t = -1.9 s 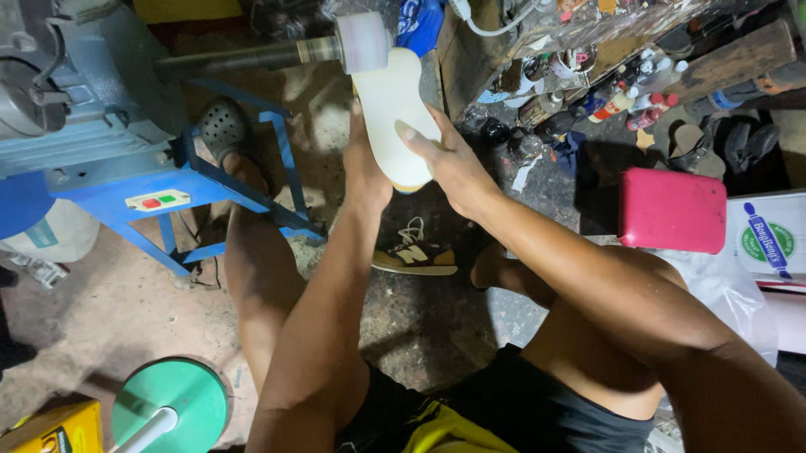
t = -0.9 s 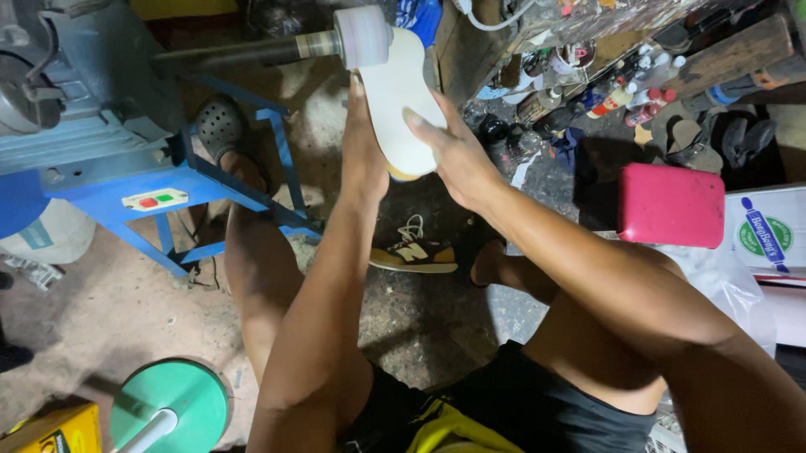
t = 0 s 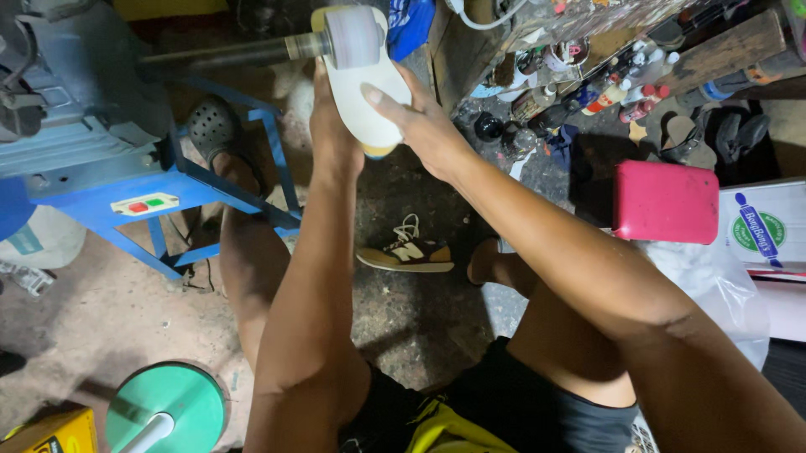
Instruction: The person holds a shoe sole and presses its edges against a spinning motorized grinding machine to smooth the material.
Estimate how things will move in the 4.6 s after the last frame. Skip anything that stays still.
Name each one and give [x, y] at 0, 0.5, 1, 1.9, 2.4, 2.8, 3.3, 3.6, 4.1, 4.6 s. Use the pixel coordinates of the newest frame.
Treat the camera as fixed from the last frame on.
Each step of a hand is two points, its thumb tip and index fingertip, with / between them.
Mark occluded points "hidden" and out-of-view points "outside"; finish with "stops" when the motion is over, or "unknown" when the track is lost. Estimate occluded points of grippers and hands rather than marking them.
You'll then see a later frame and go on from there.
tan sneaker with white sole: [365, 83] [371, 91] [382, 140] [369, 88] [376, 117] [382, 132] [362, 102] [375, 121] [377, 108] [402, 119]
left hand: [316, 67]/[345, 58] [342, 82]/[334, 60] [338, 120]/[365, 106] [319, 63]/[355, 56] [329, 96]/[358, 80] [328, 112]/[360, 98] [305, 68]/[338, 60] [324, 97]/[357, 83] [324, 86]/[358, 70] [354, 92]/[374, 78]
right hand: [370, 95]/[378, 61] [380, 112]/[387, 75] [399, 178]/[406, 127] [378, 76]/[381, 59] [388, 114]/[393, 86] [398, 140]/[401, 109] [374, 92]/[381, 70] [395, 124]/[398, 87] [392, 111]/[396, 82] [420, 124]/[417, 98]

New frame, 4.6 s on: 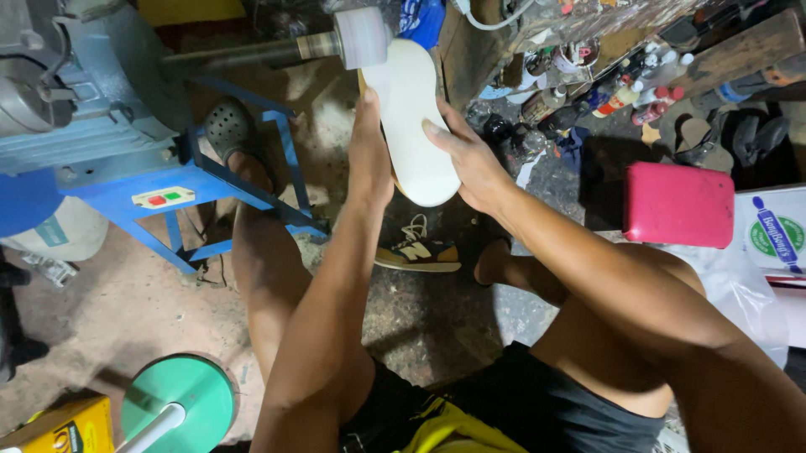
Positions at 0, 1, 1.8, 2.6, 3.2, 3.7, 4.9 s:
tan sneaker with white sole: [411, 122] [410, 142] [395, 140] [393, 145] [374, 136] [367, 137] [406, 174]
left hand: [364, 96]/[384, 82] [363, 108]/[373, 93] [342, 104]/[357, 88] [338, 113]/[357, 94] [315, 96]/[338, 83] [304, 110]/[334, 95] [189, 192]/[229, 188]
right hand: [429, 127]/[426, 102] [418, 133]/[420, 108] [400, 116]/[401, 92] [403, 124]/[404, 89] [377, 99]/[389, 72] [367, 113]/[380, 90] [393, 143]/[412, 128]

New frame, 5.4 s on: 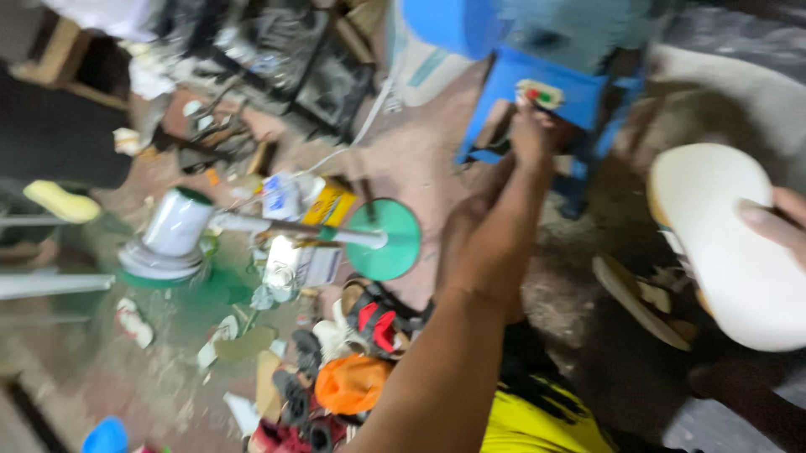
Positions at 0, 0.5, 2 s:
tan sneaker with white sole: [733, 245] [712, 221] outside
left hand: [596, 120]/[610, 138] [606, 159]/[613, 156] [697, 170]/[695, 196]
right hand: [743, 222]/[740, 215] [739, 229]/[740, 186] outside

